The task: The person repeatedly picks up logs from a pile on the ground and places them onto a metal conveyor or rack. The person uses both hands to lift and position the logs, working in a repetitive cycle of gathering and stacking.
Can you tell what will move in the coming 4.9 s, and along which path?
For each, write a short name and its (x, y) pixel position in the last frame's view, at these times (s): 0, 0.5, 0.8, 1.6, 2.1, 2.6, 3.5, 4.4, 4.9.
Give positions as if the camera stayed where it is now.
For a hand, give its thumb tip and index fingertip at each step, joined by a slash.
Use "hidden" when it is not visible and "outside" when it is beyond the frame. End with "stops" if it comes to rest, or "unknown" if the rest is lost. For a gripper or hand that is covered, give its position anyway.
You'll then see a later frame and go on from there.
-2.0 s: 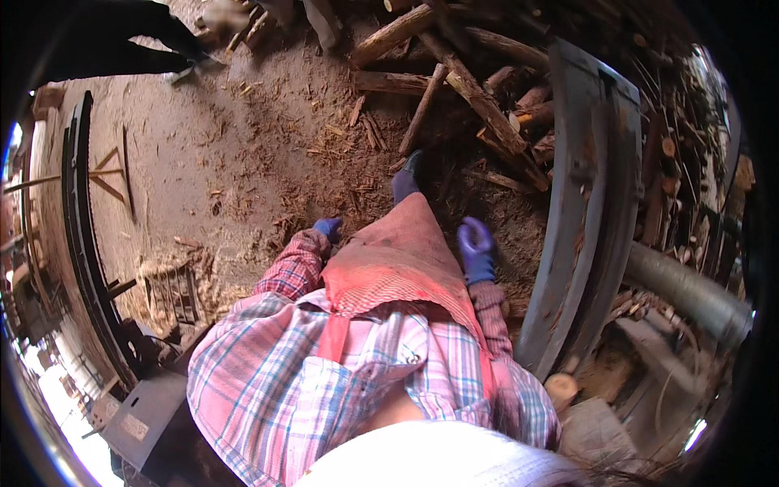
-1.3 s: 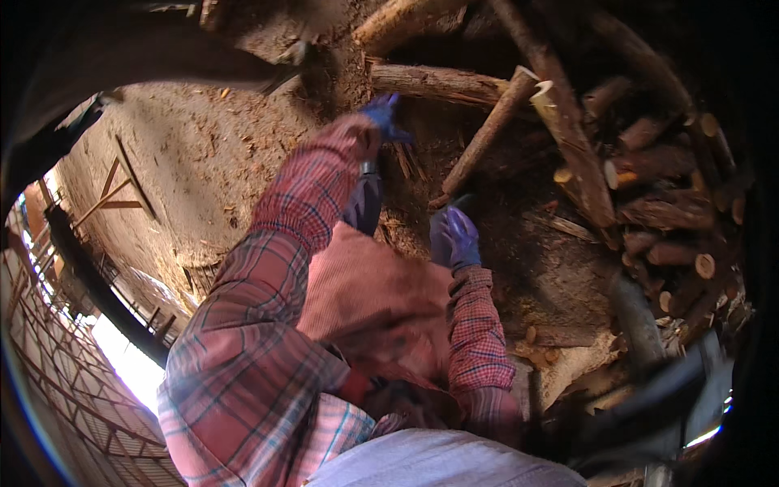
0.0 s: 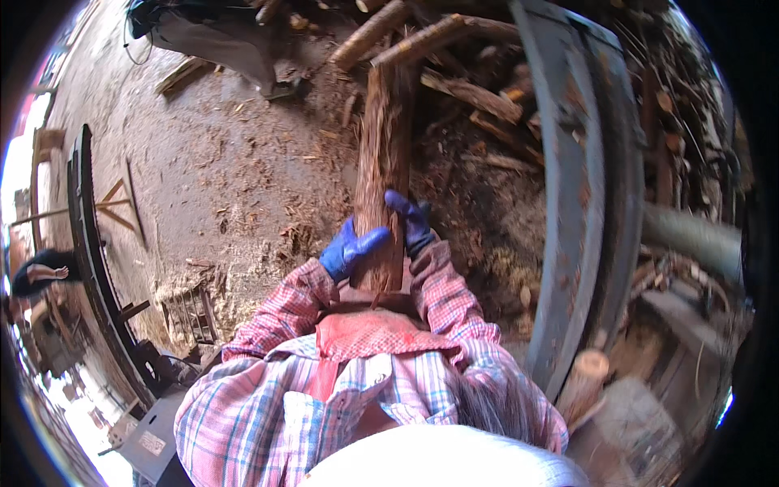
thick rough-barked log: (383, 170) (657, 288) (583, 214) (577, 244) stops
thick reddish log: hidden hidden hidden hidden hidden hidden (411, 219) (410, 201) (412, 230)
left hand: (383, 232)/(387, 219) (439, 281)/(436, 260) (442, 297)/(437, 264) (471, 196)/(470, 200) (455, 177)/(452, 181) (451, 198)/(452, 208) (373, 271)/(372, 272) (381, 224)/(374, 201) (394, 272)/(380, 258)
right hand: (389, 197)/(379, 188) (649, 269)/(683, 238) (568, 243)/(614, 213) (668, 337)/(680, 343) (668, 418)/(672, 419) (666, 384)/(670, 382) (403, 351)/(406, 336) (401, 298)/(402, 299) (412, 250)/(406, 253)

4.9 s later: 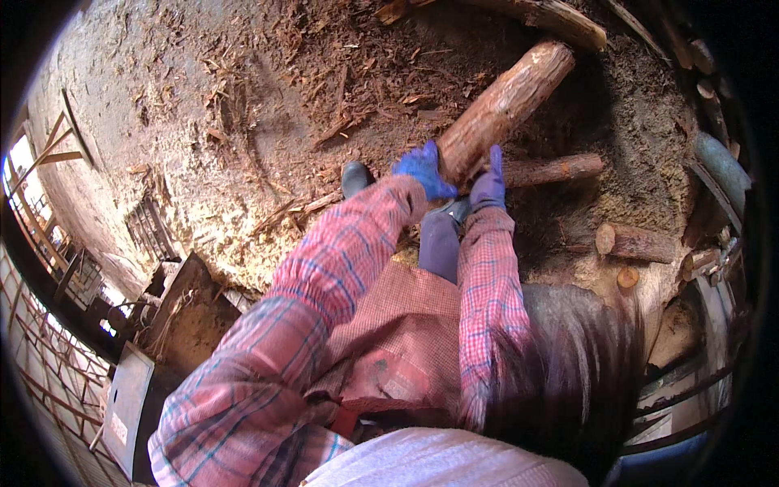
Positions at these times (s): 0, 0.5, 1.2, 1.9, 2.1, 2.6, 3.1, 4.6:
thick reddish log: (505, 110) (409, 187) hidden hidden hidden hidden hidden hidden
curved knotty log: (542, 15) (542, 15) (542, 15) (542, 15) (542, 15) (542, 15) (467, 6) hidden
left hand: (456, 193)/(429, 152) (394, 276)/(402, 240) unknown
right hand: (496, 150)/(478, 146) (420, 225)/(402, 212) unknown

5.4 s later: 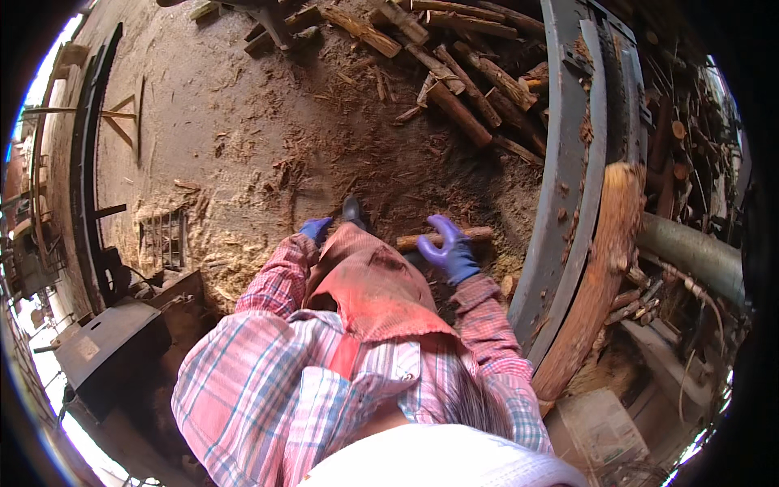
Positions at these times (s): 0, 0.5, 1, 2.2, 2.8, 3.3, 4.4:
short smooth reddish log: (460, 114) (460, 114) (433, 127) (609, 234) (618, 297) stops
thick brown log: (362, 32) (362, 32) (362, 32) (362, 32) (362, 32) (392, 115) (573, 215)
left hand: (331, 217)/(333, 225) (316, 236)/(315, 236) (303, 230)/(300, 234) (379, 230)/(367, 213) (316, 249)/(320, 255) (313, 240)/(312, 245) (555, 234)/(557, 164)
right hand: (422, 240)/(433, 219) (465, 128)/(448, 138) (451, 127)/(439, 131) (589, 270)/(631, 249) (408, 201)/(423, 189) (404, 153)/(423, 145) (541, 257)/(562, 211)

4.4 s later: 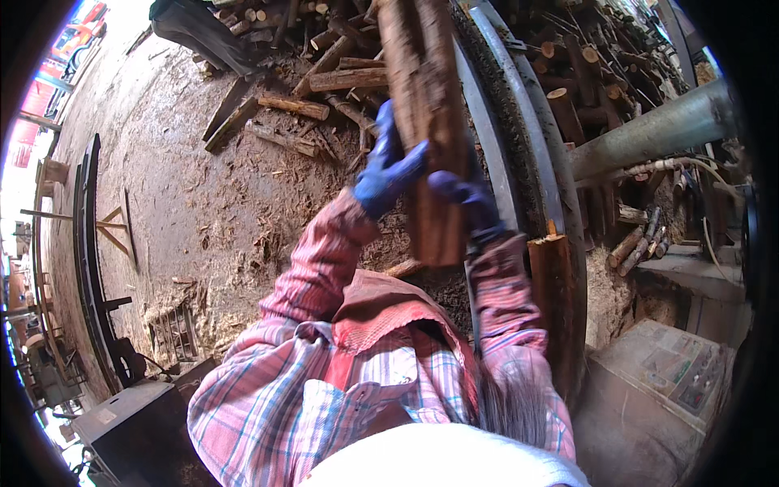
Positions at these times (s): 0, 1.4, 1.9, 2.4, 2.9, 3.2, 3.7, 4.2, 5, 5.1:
thick brown log: (426, 122) (555, 335) (555, 335) (555, 335) (555, 335) (555, 335) (555, 335) (555, 335) hidden hidden
rough grey-brown log: (282, 140) (282, 140) (282, 140) (312, 156) (270, 154) (258, 183) (301, 95) (553, 169) hidden hidden
slender orange-brown log: (405, 268) (405, 268) (405, 268) (405, 268) (405, 268) (405, 268) (405, 268) (405, 268) (405, 268) (428, 264)
left hand: (425, 147)/(395, 98) (294, 333)/(290, 324) (299, 209)/(299, 207) (314, 160)/(307, 157) (274, 161)/(283, 170) (237, 167)/(263, 179) (343, 144)/(351, 112) (453, 112)/(450, 103) (280, 320)/(280, 325) (269, 330)/(270, 334)
right hand: (445, 183)/(454, 144) (418, 152)/(419, 121) (445, 139)/(455, 112) (384, 151)/(393, 129) (324, 182)/(334, 158) (288, 203)/(285, 166) (352, 175)/(392, 115) (548, 222)/(578, 195) (390, 280)/(399, 290) (407, 276)/(416, 285)

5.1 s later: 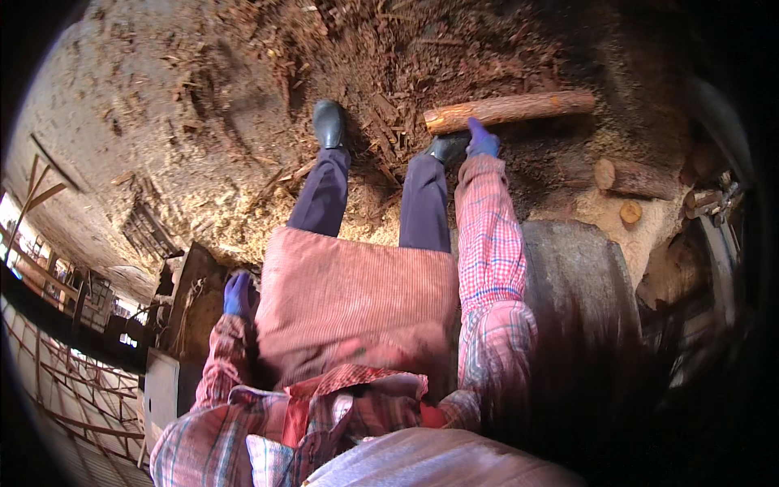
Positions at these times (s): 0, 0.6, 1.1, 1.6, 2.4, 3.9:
slender orange-brown log: (509, 110) (420, 196) hidden hidden hidden hidden
left hand: (244, 272)/(248, 281) (217, 237)/(214, 226) unknown
right hand: (467, 119)/(476, 132) (430, 199)/(415, 190) unknown

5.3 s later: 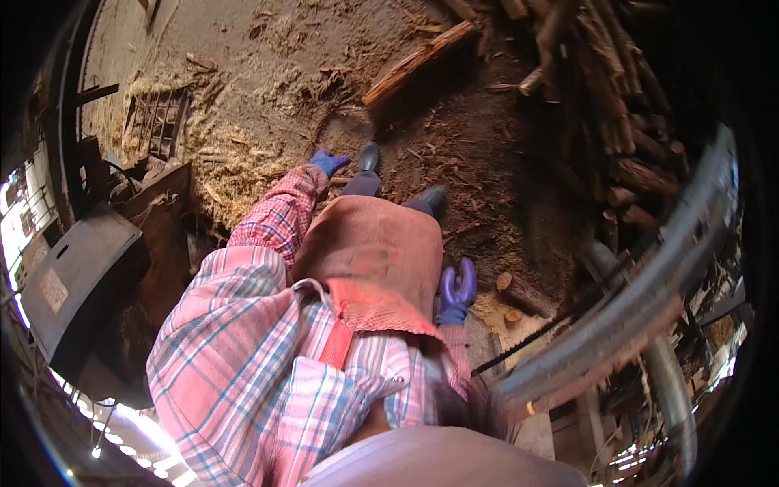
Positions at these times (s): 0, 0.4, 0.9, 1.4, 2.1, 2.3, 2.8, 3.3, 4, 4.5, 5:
split orange log: (420, 61) (395, 73) (425, 76) (486, 40) (630, 419) (653, 342) (580, 393) stops
brown log with scraped bark: hidden hidden hidden hidden (518, 109) (518, 109) (518, 109) (471, 109) (463, 120) (562, 155) (687, 265)
left hand: (350, 161)/(334, 155) (383, 85)/(379, 68) (420, 92)/(425, 104) (374, 106)/(387, 56) (637, 404)/(667, 370) (611, 330)/(625, 295) (370, 169)/(349, 156) (418, 130)/(424, 102) (442, 175)/(445, 166) (523, 261)/(529, 231) (527, 283)/(532, 232)
right hand: (456, 269)/(472, 259) (439, 289)/(441, 290) (445, 185)/(461, 183) (404, 112)/(445, 58) (631, 376)/(657, 361) (629, 334)/(655, 341) (588, 297)/(615, 303) (461, 149)/(466, 157) (462, 146)/(435, 143) (569, 197)/(538, 166) (674, 322)/(695, 324)

